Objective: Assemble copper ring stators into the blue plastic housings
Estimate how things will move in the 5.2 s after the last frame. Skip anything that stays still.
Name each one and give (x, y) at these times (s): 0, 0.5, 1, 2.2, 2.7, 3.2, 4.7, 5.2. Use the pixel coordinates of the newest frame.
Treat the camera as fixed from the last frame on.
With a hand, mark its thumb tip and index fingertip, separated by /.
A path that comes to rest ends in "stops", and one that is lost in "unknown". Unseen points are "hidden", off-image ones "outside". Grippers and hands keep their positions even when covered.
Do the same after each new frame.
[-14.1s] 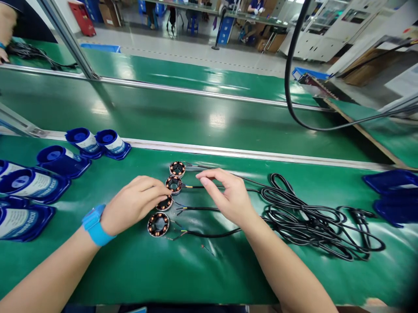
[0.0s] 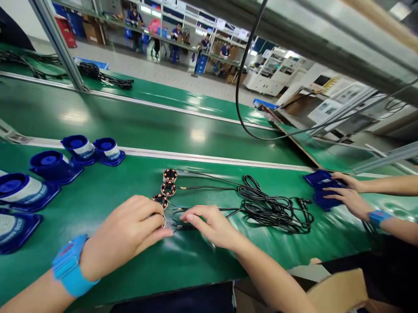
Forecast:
copper ring stator with black cable: (170, 177) (170, 177) (170, 177) (174, 173) (173, 173) (182, 155) (197, 165) (207, 157)
blue plastic housing: (108, 151) (108, 151) (108, 151) (108, 151) (119, 156) (163, 164) (194, 170) (204, 161)
blue plastic housing: (80, 149) (80, 149) (80, 149) (80, 149) (80, 149) (80, 149) (89, 153) (135, 160)
left hand: (168, 231)/(165, 226) (161, 212)/(170, 211) (172, 192)/(174, 191) (172, 173)/(180, 174) (128, 153)/(122, 140) (168, 169)/(168, 149) (111, 141)/(90, 125) (138, 162)/(135, 147)
right hand: (187, 217)/(179, 221) (177, 202)/(175, 207) (183, 182)/(182, 188) (188, 164)/(184, 166) (189, 182)/(186, 163) (181, 167)/(183, 151) (190, 168)/(196, 154) (172, 195)/(172, 172)

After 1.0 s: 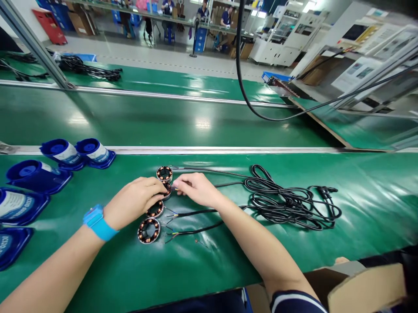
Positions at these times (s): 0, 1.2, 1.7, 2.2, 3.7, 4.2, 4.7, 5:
copper ring stator with black cable: (165, 174) (169, 172) (167, 172) (171, 153) (192, 162) (204, 151) stops
copper ring stator with black cable: (166, 189) (161, 189) (161, 189) (161, 189) (161, 189) (161, 189) (172, 166) (173, 170)
blue plastic housing: (95, 153) (95, 153) (108, 158) (155, 163) (190, 168) (202, 156) stops
blue plastic housing: (63, 154) (63, 154) (63, 154) (63, 154) (73, 159) (126, 161) (170, 179) (173, 178)
left hand: (164, 196)/(168, 193) (164, 173)/(174, 173) (113, 154)/(107, 140) (159, 169)/(159, 146) (90, 144)/(64, 127) (126, 164)/(122, 147) (176, 185)/(170, 167) (179, 188)/(172, 168)
right hand: (176, 184)/(176, 190) (182, 161)/(178, 163) (186, 180)/(182, 159) (172, 166)/(174, 146) (185, 166)/(191, 148) (166, 199)/(163, 172) (171, 175)/(177, 157) (174, 182)/(180, 159)

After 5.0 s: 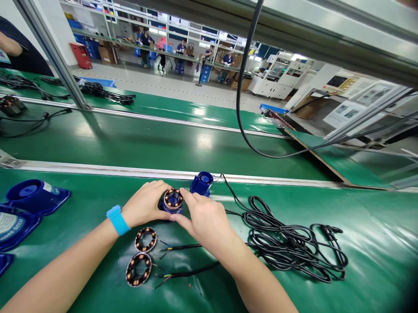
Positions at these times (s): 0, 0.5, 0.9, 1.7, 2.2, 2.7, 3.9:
copper ring stator with black cable: (172, 199) (175, 203) (178, 206) (178, 197) stops
copper ring stator with black cable: (146, 239) (146, 239) (146, 239) (146, 238) (164, 212) (170, 215) (172, 222)
blue plastic housing: (171, 206) (173, 207) (168, 207) (178, 201) stops
blue plastic housing: (37, 197) (37, 197) (37, 197) (109, 199) (140, 213) (167, 231) (161, 231)
left hand: (177, 218)/(171, 196) (175, 222)/(177, 193) (139, 185)/(135, 152) (113, 207)/(115, 181) (144, 225)/(146, 197) (171, 242)/(175, 197) (159, 246)/(171, 197)
right hand: (172, 214)/(180, 188) (174, 224)/(174, 188) (163, 215)/(173, 194) (146, 243)/(154, 226) (153, 228)/(164, 215) (173, 230)/(170, 223) (163, 240)/(169, 218)

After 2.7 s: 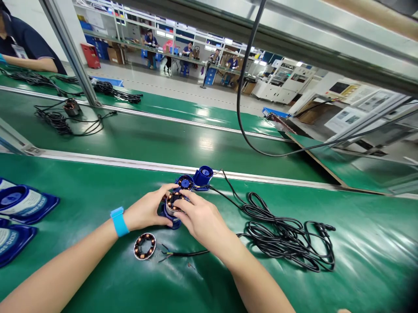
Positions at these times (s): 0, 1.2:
left hand: (174, 224)/(178, 186) (163, 228)/(176, 184)
right hand: (177, 211)/(174, 206) (166, 223)/(173, 204)

